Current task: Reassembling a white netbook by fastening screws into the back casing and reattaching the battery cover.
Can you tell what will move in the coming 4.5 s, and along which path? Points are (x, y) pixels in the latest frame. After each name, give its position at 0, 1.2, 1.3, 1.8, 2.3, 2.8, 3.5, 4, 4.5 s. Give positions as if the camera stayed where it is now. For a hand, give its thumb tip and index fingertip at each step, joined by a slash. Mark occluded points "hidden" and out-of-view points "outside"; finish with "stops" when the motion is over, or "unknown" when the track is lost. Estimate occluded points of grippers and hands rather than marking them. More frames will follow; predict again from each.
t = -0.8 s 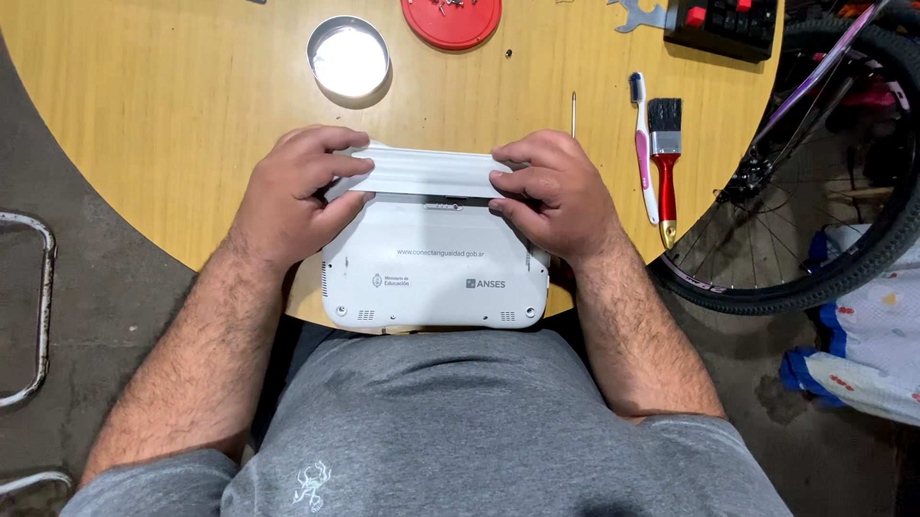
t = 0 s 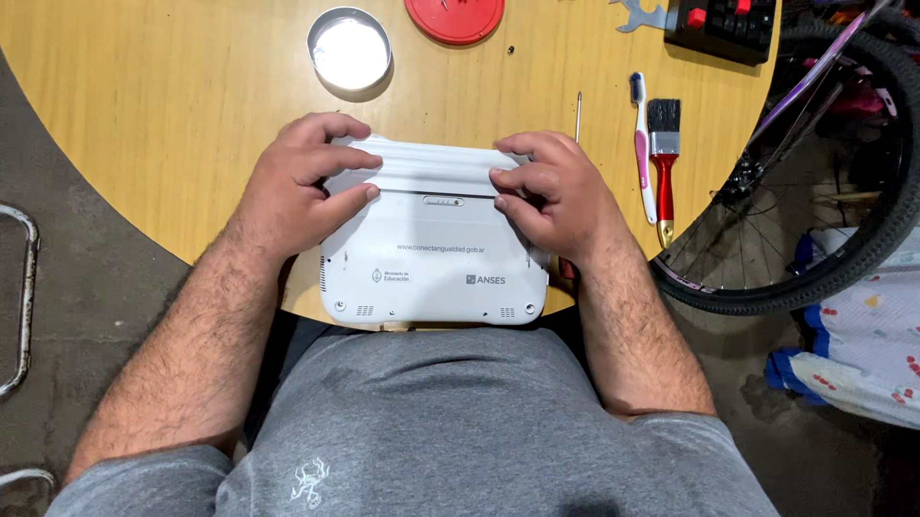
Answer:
orange-handled screwdriver: (578, 126) (578, 126) (578, 126) (578, 126) (578, 126) (578, 126) (613, 196) (719, 162) (707, 144)
left hand: (372, 188)/(376, 164) (390, 186)/(389, 137) (393, 184)/(394, 141) (397, 178)/(393, 141) (394, 175)/(396, 141) (394, 176)/(400, 145) (364, 210)/(367, 164) (366, 214)/(368, 154) (361, 216)/(335, 152)
right hand: (492, 192)/(494, 181) (500, 198)/(495, 157) (499, 197)/(499, 156) (456, 207)/(461, 154) (459, 201)/(455, 153) (457, 214)/(464, 156) (604, 247)/(587, 227) (710, 203)/(702, 177) (606, 232)/(621, 213)

